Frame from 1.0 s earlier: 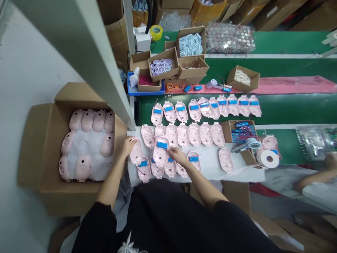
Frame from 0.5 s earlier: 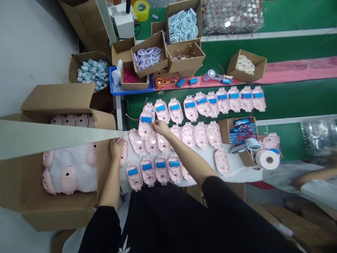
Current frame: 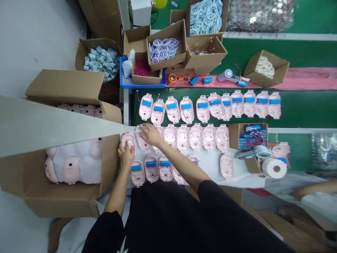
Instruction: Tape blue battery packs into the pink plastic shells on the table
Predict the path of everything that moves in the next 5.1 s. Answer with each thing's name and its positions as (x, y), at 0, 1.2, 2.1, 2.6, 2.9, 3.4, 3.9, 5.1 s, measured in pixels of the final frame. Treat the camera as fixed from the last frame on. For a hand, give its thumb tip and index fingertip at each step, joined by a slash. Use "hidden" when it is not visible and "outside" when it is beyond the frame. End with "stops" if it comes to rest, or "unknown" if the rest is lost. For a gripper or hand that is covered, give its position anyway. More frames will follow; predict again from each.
empty pink shell: (128, 143) (132, 145) (132, 145) (132, 145) (130, 144) (133, 143) (135, 140) (135, 140)
empty pink shell: (96, 148) (96, 148) (96, 148) (96, 148) (96, 148) (96, 148) (96, 148) (118, 145)
left hand: (133, 147)/(126, 141) (159, 144)/(158, 135) (156, 143)/(154, 135) (149, 145)/(144, 136) (144, 143)/(136, 136) (148, 144)/(143, 135) (144, 149)/(141, 140) (109, 177)/(109, 168)
right hand: (141, 132)/(141, 126) (165, 137)/(167, 128) (176, 140)/(178, 132) (174, 138)/(179, 131) (175, 138)/(179, 131) (150, 146)/(149, 138) (151, 150)/(151, 141) unknown

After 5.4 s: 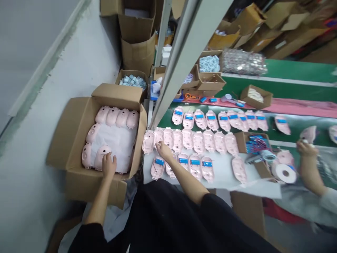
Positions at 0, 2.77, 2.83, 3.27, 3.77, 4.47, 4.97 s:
empty pink shell: (103, 157) (235, 188) (242, 186) (271, 165) outside stops
empty pink shell: (87, 155) hidden hidden hidden (219, 166) (231, 175) (218, 170)
right hand: (158, 144)/(160, 145) (217, 186)/(217, 179) (227, 186)/(226, 179) (227, 170)/(224, 162) (235, 174)/(227, 171) (245, 181)/(239, 175) (234, 176)/(234, 179)

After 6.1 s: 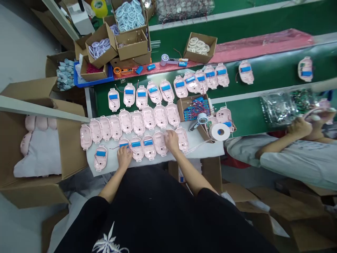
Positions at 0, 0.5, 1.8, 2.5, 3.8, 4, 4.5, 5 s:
pink shell with blue battery: (101, 158) (101, 158) (91, 161) stops
pink shell with blue battery: (124, 148) (116, 152) (101, 156) stops
pink shell with blue battery: (137, 148) (129, 150) (114, 153) stops
pink shell with blue battery: (149, 147) (143, 149) (110, 105) (113, 102) stops
empty pink shell: (26, 143) (26, 143) (26, 143) (20, 148) (98, 163) (127, 156) (132, 150) (123, 150)
empty pink shell: (53, 122) (53, 122) (53, 122) (53, 122) (136, 159) (143, 149) (144, 144) (144, 148)
left hand: (134, 150)/(131, 144) (125, 157)/(125, 149) (92, 162)/(86, 158) (35, 150)/(36, 147) (95, 155)/(97, 153) (125, 145)/(126, 144) (134, 150)/(133, 141) (121, 160)/(123, 151)
right hand: (164, 136)/(164, 131) (126, 156)/(133, 147) (112, 120)/(112, 111) (75, 151)/(74, 149) (144, 161)/(142, 161) (148, 147)/(147, 148) (143, 147)/(142, 142) (132, 151)/(135, 145)

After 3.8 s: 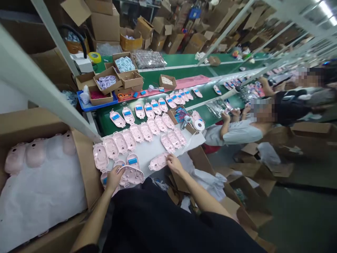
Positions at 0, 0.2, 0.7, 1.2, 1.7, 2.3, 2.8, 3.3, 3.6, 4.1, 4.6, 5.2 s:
pink shell with blue battery: (133, 161) (133, 161) (133, 161) (133, 161) (133, 161) (133, 161) (133, 161) (133, 161) (133, 161) (138, 170) (111, 180) (115, 118)
empty pink shell: (131, 176) (149, 163) (149, 158) (150, 155) hidden hidden (151, 155) stops
empty pink shell: (158, 162) (160, 152) (158, 150) (161, 151) hidden hidden (160, 150) stops
empty pink shell: (69, 143) (69, 143) (69, 143) (69, 143) (65, 144) (58, 157) (145, 159) (142, 159) stops
empty pink shell: (36, 153) (36, 153) (36, 153) (36, 153) (32, 159) (34, 156) (29, 182) (141, 174) (152, 180) (156, 166) (132, 165) (132, 166)
left hand: (123, 168)/(123, 168) (145, 153)/(144, 153) (152, 158)/(147, 150) (150, 165)/(148, 157) (48, 168)/(39, 166) (43, 166)/(31, 162) (4, 186)/(4, 195) (132, 161)/(131, 166) (136, 175)/(138, 181) (142, 179)/(143, 183) (119, 197)/(121, 198) (121, 123)/(121, 125)
right hand: (168, 160)/(165, 161) (165, 148)/(164, 150) (159, 151)/(155, 149) (153, 157)/(152, 151) (63, 158)/(58, 157) (65, 152)/(59, 154) (146, 150)/(144, 147) (145, 168)/(142, 172) (156, 180)/(155, 182) (159, 170)/(157, 168) (137, 169)/(139, 163) (148, 162)/(146, 158)

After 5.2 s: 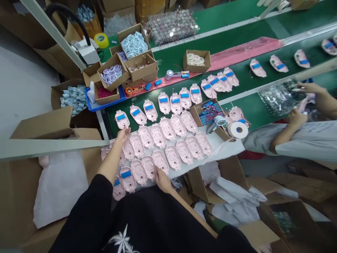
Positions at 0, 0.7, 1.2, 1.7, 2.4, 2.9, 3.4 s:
pink shell with blue battery: (127, 179) (127, 179) (127, 179) (127, 179) (129, 178) (114, 195) (99, 208)
pink shell with blue battery: (122, 119) (132, 122) stops
empty pink shell: (44, 161) (44, 161) (44, 159) (17, 191) (154, 203) (143, 193) (130, 183)
left hand: (127, 127)/(128, 128) (68, 179)/(68, 185) (53, 165)/(44, 163) (35, 200)/(40, 198) (135, 187)/(137, 189) (121, 213)/(123, 215) (94, 244)/(103, 235)
right hand: (156, 173)/(154, 166) (146, 195)/(147, 190) (151, 232)/(154, 230) (132, 221)/(136, 217) (159, 211)/(162, 213) (154, 196)/(151, 194) (124, 177)/(121, 178)

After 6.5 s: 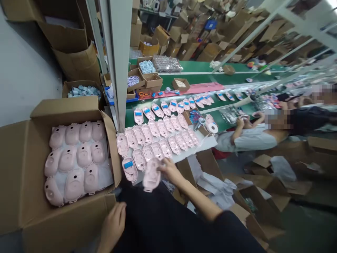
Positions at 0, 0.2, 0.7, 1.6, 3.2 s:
pink shell with blue battery: (130, 169) (129, 168) (125, 179) (116, 208) (141, 109)
empty pink shell: (152, 175) (167, 166) (153, 171) (128, 172) (155, 154)
left hand: (123, 206)/(126, 203) (133, 170)/(126, 168) unknown
right hand: (159, 169)/(157, 170) (176, 168)/(171, 169) (153, 167)/(150, 165) (130, 180)/(131, 180) (199, 134)/(198, 137)

